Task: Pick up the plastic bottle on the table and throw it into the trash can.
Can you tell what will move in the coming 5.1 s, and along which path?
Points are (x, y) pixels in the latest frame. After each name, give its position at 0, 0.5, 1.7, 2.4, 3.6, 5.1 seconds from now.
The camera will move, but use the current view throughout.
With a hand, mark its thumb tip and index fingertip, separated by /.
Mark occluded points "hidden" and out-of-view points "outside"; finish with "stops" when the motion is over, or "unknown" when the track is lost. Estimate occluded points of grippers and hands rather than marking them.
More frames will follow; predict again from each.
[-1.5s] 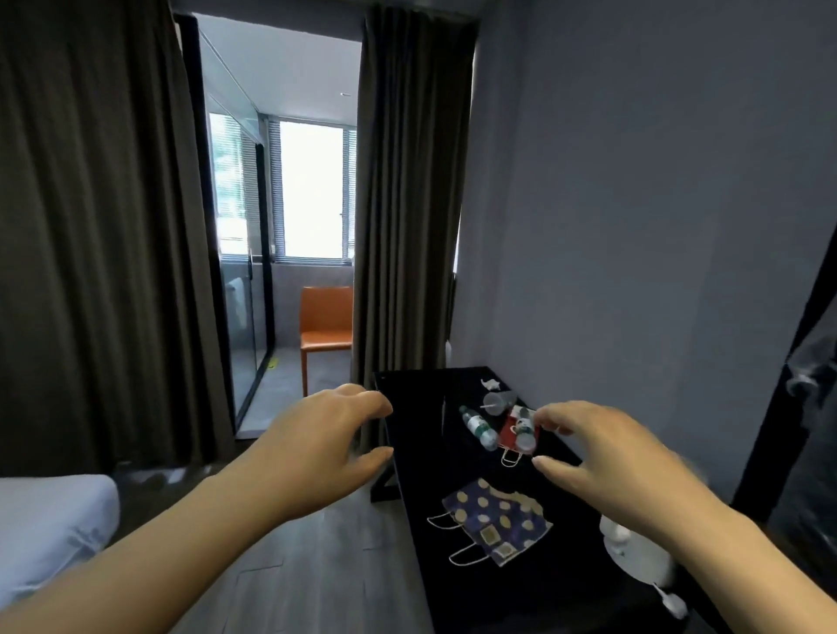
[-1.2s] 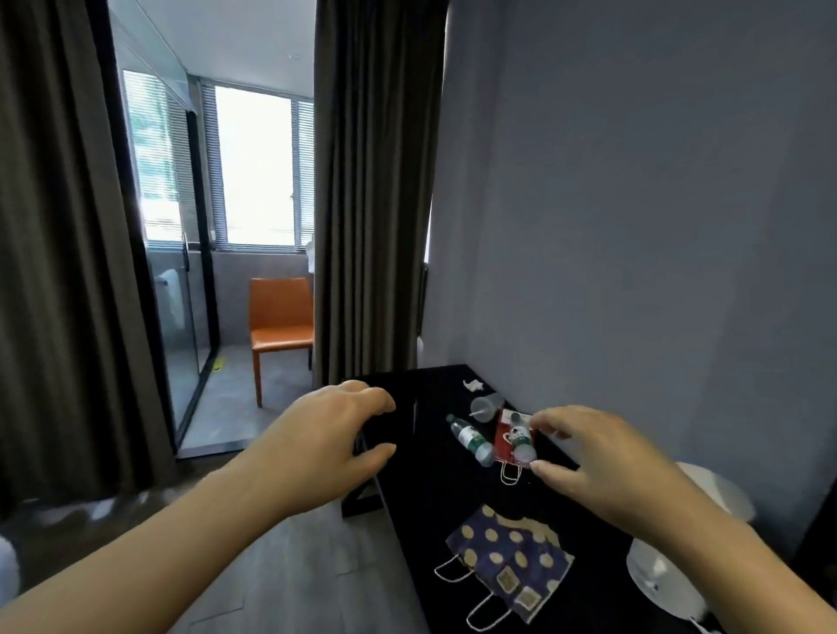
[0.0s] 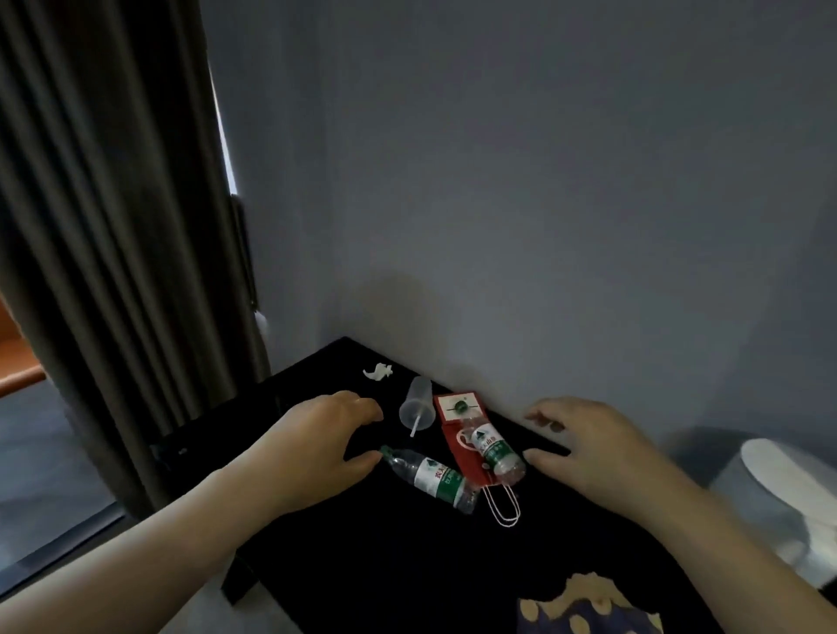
green-capped plastic water bottle: (432, 478) (432, 478) (429, 480) (417, 486) (471, 428) hidden
green-capped plastic water bottle: (490, 444) (490, 444) (490, 444) (482, 446) (520, 480) hidden
left hand: (389, 451)/(393, 408) (372, 412)/(387, 392) (429, 474)/(442, 459) (409, 479)/(421, 461) (444, 429)/(461, 413) unknown
right hand: (520, 450)/(518, 415) (482, 455)/(495, 422) (494, 460)/(507, 445) (473, 453)/(495, 441) (477, 472)/(514, 471) unknown

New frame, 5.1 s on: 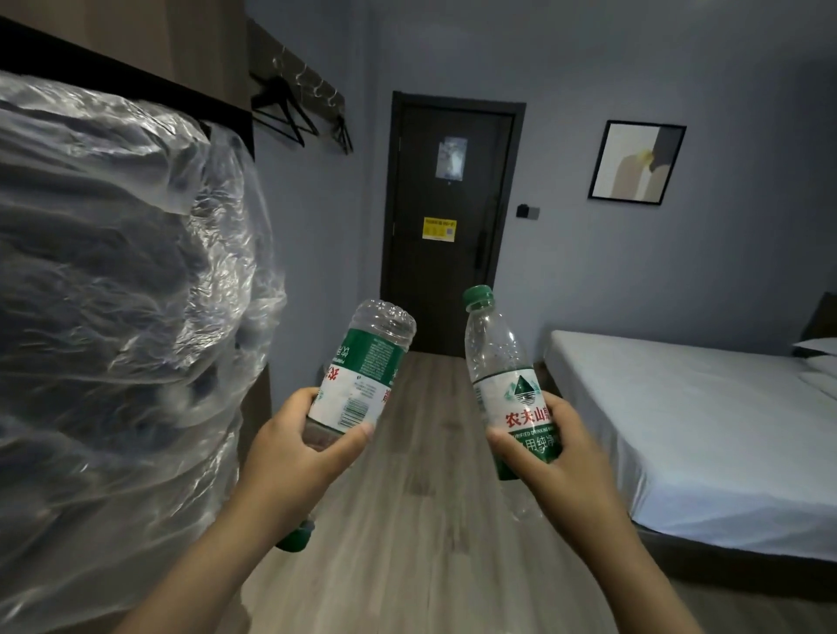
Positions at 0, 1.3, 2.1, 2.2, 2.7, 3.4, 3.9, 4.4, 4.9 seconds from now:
green-capped plastic water bottle: (349, 405) (371, 264) (359, 265) (354, 267) (338, 294) (335, 349) (338, 360) stops
green-capped plastic water bottle: (511, 403) (418, 252) (395, 252) (391, 257) (369, 285) (362, 336) (359, 352) (353, 346) hidden
left hand: (367, 427)/(346, 399) (379, 261)/(373, 258) (369, 257)/(362, 258) (364, 260)/(357, 260) (345, 282)/(337, 283) (341, 336)/(331, 340) (343, 348)/(334, 350) (337, 340)/(332, 341) (337, 298)/(333, 299)
right hand: (491, 434)/(520, 400) (414, 260)/(420, 256) (392, 256)/(396, 255) (388, 260)/(392, 260) (369, 285)/(374, 287) (361, 336)/(366, 339) (357, 351)/(363, 355) (356, 346)/(359, 347) (356, 298)/(354, 297)

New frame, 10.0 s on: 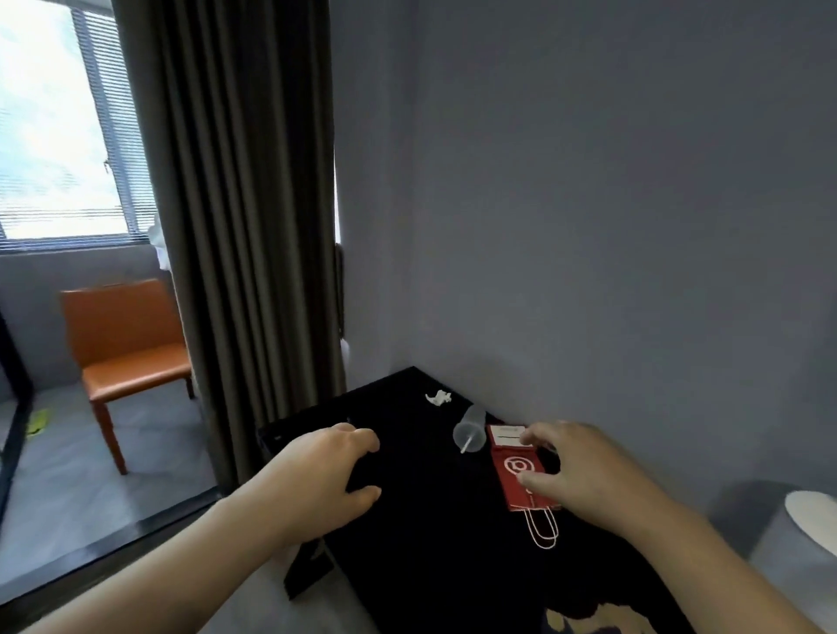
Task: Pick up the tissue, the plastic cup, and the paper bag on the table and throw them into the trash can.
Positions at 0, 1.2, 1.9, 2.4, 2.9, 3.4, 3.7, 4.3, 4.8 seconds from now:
crumpled white tissue: (438, 397) (438, 397) (446, 399) (467, 402) hidden hidden hidden hidden hidden
clear plastic cup with straw: (471, 429) (471, 429) (471, 429) (472, 427) (468, 436) (463, 427) (476, 430) (516, 497) (529, 526)
red paper bag: (521, 467) (521, 467) (521, 467) (521, 467) (519, 465) (520, 465) (527, 503) outside outside
left hand: (389, 484)/(393, 438) (412, 383)/(420, 376) (443, 405)/(450, 392) (480, 400)/(465, 403) (480, 438)/(468, 419) (469, 430)/(470, 411) (478, 433)/(488, 411) (521, 508)/(530, 471) (538, 541)/(544, 495)
right hand: (514, 475)/(513, 439) (459, 386)/(475, 384) (482, 424)/(503, 421) (507, 445)/(524, 444) (495, 485)/(547, 462) (490, 480)/(551, 464) (485, 512)/(565, 510) outside outside

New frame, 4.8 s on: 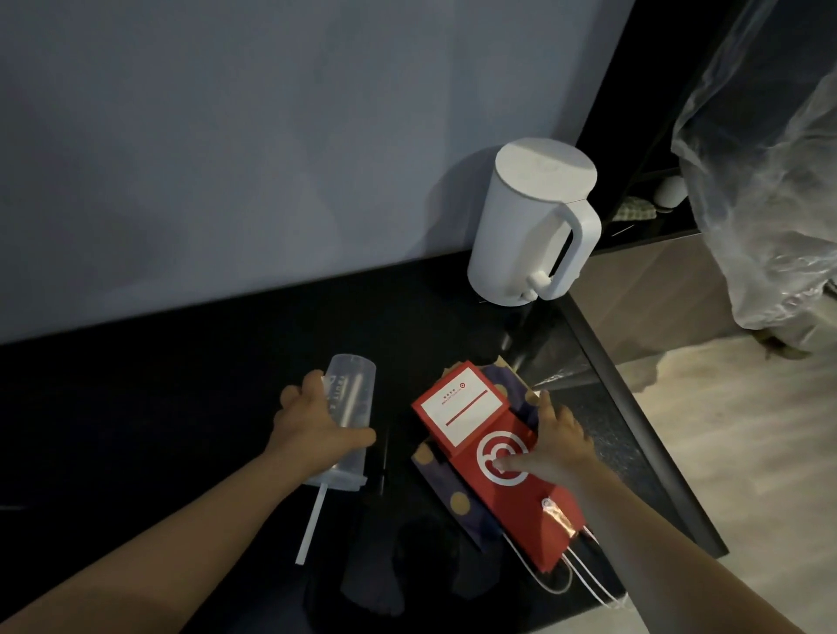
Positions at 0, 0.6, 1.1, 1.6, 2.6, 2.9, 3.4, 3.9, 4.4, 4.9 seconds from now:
clear plastic cup with straw: (344, 421) (331, 436) (334, 443) (329, 446) (570, 350) outside outside outside outside outside
red paper bag: (500, 460) (490, 469) (490, 473) (485, 476) outside hidden hidden hidden outside outside
purple polka-dot paper bag: (460, 489) (451, 492) (443, 489) (435, 493) outside hidden hidden outside outside outside
left hand: (373, 433)/(327, 374) (363, 447)/(312, 390) (366, 453)/(313, 393) (363, 456)/(310, 395) (644, 419)/(589, 198) unknown
right hand: (494, 462)/(545, 388) (486, 472)/(538, 398) (485, 477)/(543, 402) (486, 479)/(530, 412) unknown

